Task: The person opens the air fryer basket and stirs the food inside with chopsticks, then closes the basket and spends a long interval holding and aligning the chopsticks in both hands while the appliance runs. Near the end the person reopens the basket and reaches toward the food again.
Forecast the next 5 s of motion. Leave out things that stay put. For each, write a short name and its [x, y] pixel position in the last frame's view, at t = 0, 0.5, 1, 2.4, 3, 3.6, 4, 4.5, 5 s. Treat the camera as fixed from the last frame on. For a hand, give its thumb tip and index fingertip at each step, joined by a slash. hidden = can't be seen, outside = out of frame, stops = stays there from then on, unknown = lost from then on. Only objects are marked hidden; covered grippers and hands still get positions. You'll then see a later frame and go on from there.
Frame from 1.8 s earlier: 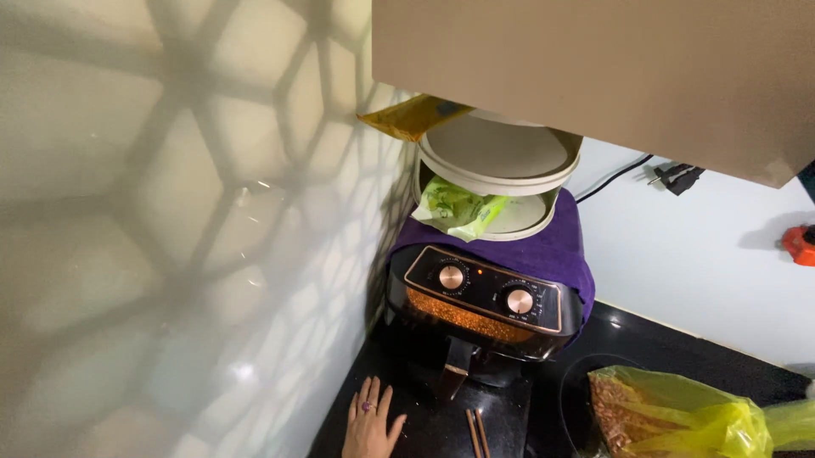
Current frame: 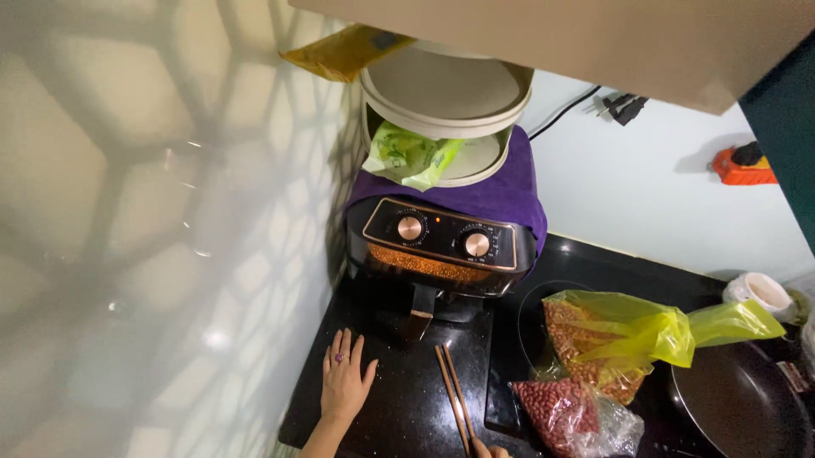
pair of brown wooden chopsticks: [456, 401] [472, 401] [488, 401] [466, 379] [473, 398] [490, 314] [395, 355] [404, 320] [385, 298]
black air fryer basket with handle: [427, 288] [427, 288] [427, 288] [427, 288] [425, 291] [414, 323] [407, 333] [410, 339] [413, 339]
left hand: [375, 360]/[357, 336] [366, 369]/[355, 343] [367, 373]/[358, 345] [371, 370]/[362, 342] [445, 327]/[431, 318] [425, 404]/[410, 405] [416, 427]/[403, 411] [421, 428]/[403, 419] [421, 428]/[404, 420]

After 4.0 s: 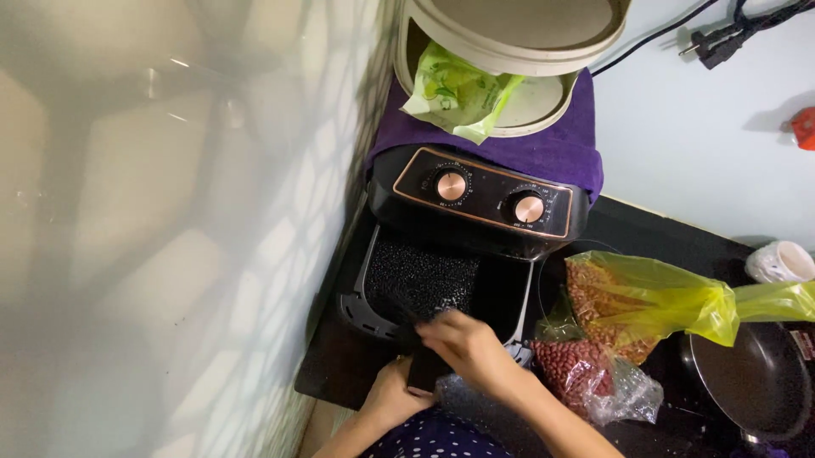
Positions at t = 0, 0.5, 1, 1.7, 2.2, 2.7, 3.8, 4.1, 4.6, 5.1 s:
pair of brown wooden chopsticks: [424, 324] [436, 287] [415, 261] [467, 274] [433, 262] [469, 312] [504, 276] [467, 345] [516, 326] [502, 301]
black air fryer basket with handle: [436, 299] [437, 304] [440, 303] [440, 312] [447, 316] [446, 313] [448, 321] [443, 314] stops
left hand: [436, 390]/[421, 372] [440, 390]/[420, 379] [440, 390]/[421, 381] [440, 409]/[423, 401] [451, 418]/[430, 412] [454, 410]/[429, 409] [450, 413]/[426, 415] [450, 412]/[431, 407] [448, 408]/[425, 409] [447, 409]/[424, 407]
right hand: [437, 334]/[431, 321] [451, 311]/[446, 301] [415, 284]/[412, 274] [466, 307]/[463, 298] [438, 286]/[433, 279] [469, 322]/[458, 307] [509, 298]/[505, 287] [475, 344]/[463, 332] [518, 329]/[509, 318] [499, 306]/[490, 293]

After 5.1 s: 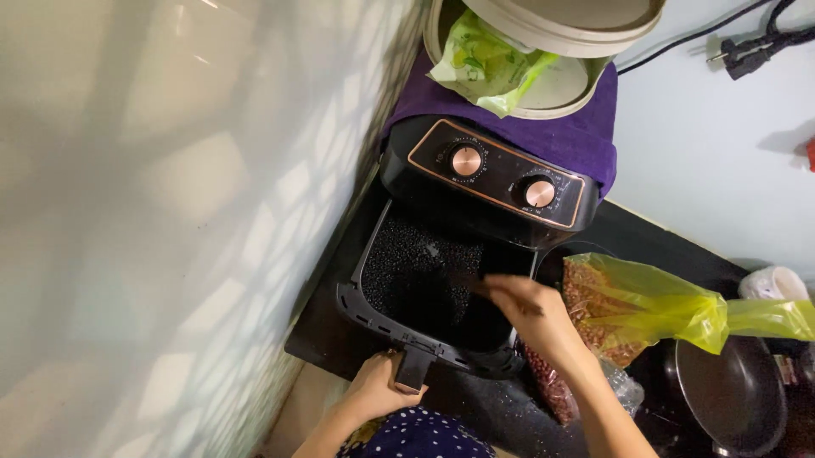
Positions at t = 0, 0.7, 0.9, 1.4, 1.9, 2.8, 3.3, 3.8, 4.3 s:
pair of brown wooden chopsticks: [490, 289] [441, 332] [454, 273] [403, 267] [443, 297] [502, 261] [410, 300] [472, 292] [470, 323]
right hand: [487, 293]/[480, 280] [454, 341]/[448, 327] [460, 308]/[455, 292] [413, 289]/[409, 275] [453, 316]/[448, 300] [501, 283]/[501, 270] [421, 316]/[413, 302] [471, 299]/[463, 288] [473, 321]/[473, 316]

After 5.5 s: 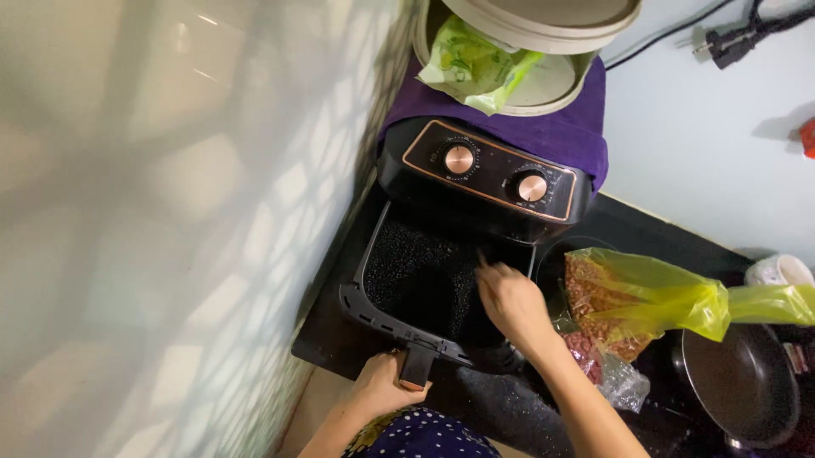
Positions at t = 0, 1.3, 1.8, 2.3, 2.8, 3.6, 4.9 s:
pair of brown wooden chopsticks: [484, 265] [446, 325] [447, 308] [479, 282] [502, 263] [505, 263] [525, 290]
black air fryer basket with handle: [434, 298] [434, 292] [435, 292] [439, 291] [440, 279] [436, 266] [436, 270]
left hand: [427, 387]/[405, 387] [422, 383]/[403, 378] [420, 383]/[395, 380] [432, 377]/[406, 378] [430, 360]/[407, 362] [426, 342]/[407, 340] [421, 344]/[399, 342]
right hand: [479, 285]/[478, 278] [449, 323]/[444, 311] [458, 306]/[455, 297] [476, 290]/[471, 281] [493, 264]/[490, 253] [502, 268]/[502, 259] [531, 277]/[530, 278]

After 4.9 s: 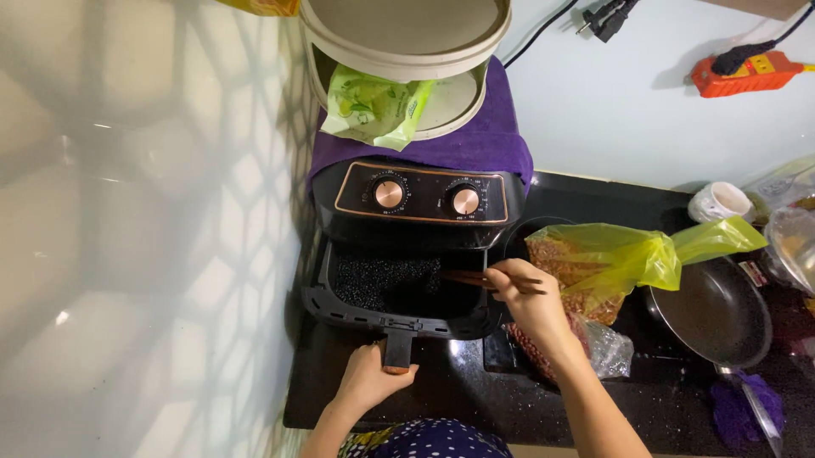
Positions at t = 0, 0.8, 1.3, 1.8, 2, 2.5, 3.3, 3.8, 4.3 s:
pair of brown wooden chopsticks: [494, 281] [510, 275] [623, 367] [536, 367] [532, 370] [517, 357] [458, 354] stops
black air fryer basket with handle: [401, 295] [400, 290] [394, 274] [405, 244] stops
left hand: [413, 371]/[391, 376] [412, 363]/[393, 367] [407, 329]/[387, 333] [424, 286]/[406, 288] [425, 291]/[404, 290] [389, 351]/[380, 330] [389, 384]/[378, 363] [407, 396]/[391, 374] [433, 279]/[419, 284]
right hand: [489, 273]/[489, 273] [507, 266]/[507, 265] [671, 372]/[645, 363] [556, 361]/[545, 361] [548, 364]/[538, 363] [537, 362]/[528, 357] [495, 407]/[479, 393] [501, 424]/[494, 403] [503, 441]/[498, 412]

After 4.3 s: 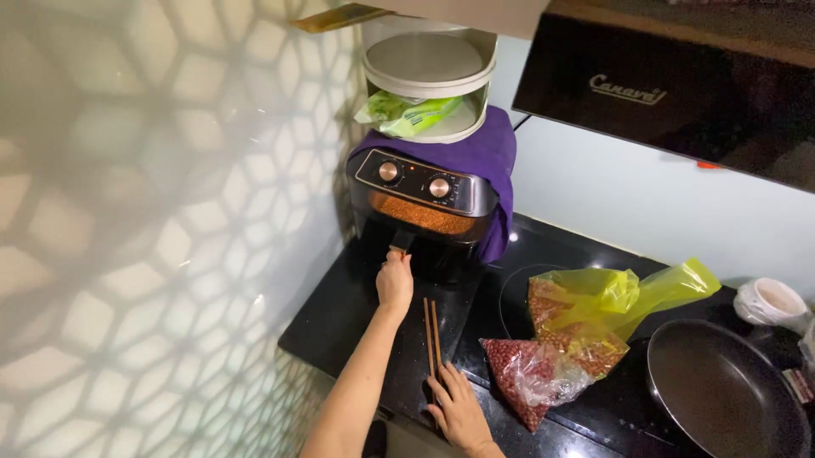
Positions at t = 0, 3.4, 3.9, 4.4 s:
right hand: [429, 405]/[431, 375] [429, 394]/[427, 375] [432, 405]/[425, 387] [413, 419]/[415, 384]

